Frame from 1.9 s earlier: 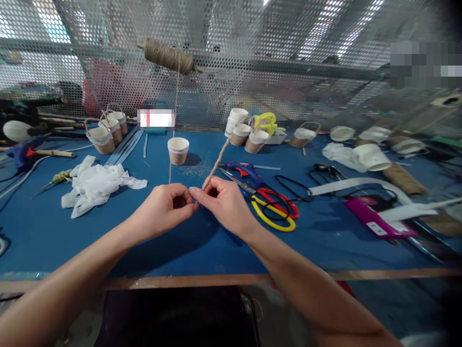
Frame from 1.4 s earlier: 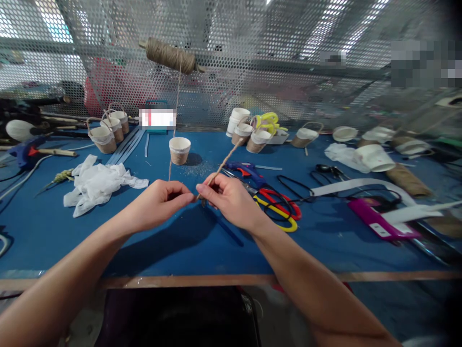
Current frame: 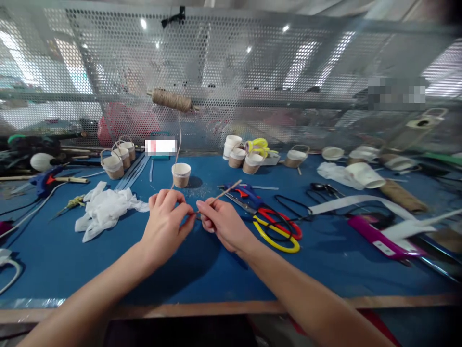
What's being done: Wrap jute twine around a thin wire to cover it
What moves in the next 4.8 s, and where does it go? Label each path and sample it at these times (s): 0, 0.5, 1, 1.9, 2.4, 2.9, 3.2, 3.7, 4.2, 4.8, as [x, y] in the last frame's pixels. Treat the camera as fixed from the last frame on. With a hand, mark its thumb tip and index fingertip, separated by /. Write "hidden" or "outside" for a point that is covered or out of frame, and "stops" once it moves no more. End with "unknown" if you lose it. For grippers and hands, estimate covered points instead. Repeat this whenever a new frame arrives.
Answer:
twine-wrapped thin wire: [218, 197] [237, 242] [208, 244] [173, 237] [164, 234] [163, 235] [164, 236] [165, 237] [167, 237] [176, 241]
jute twine strand: [179, 149] [177, 151] [181, 152] [190, 157] [184, 157] [185, 158] [188, 157] [188, 157] [181, 153] [179, 149]
scissors with yellow and red handles: [266, 221] [266, 221] [266, 221] [266, 221] [266, 221] [266, 221] [257, 216] [263, 221] [258, 227] [220, 228]
blue-handled pliers: [221, 242] [221, 242] [221, 242] [221, 242] [221, 242] [206, 231] [194, 232] stops
left hand: [192, 213]/[192, 215] [196, 206]/[195, 215] [189, 199]/[188, 207] [194, 204]/[191, 209] [186, 199]/[182, 201] [187, 200]/[183, 202] [187, 203]/[184, 205] [189, 204]/[187, 206] [184, 195]/[182, 199] [186, 197]/[183, 203]
right hand: [199, 199]/[205, 210] [197, 214]/[201, 220] [198, 209]/[196, 201] [198, 205]/[197, 213] [235, 220]/[235, 215] [230, 225]/[228, 225] [251, 222]/[248, 216] [271, 232]/[261, 213] [247, 234]/[242, 216] [204, 239]/[213, 211]

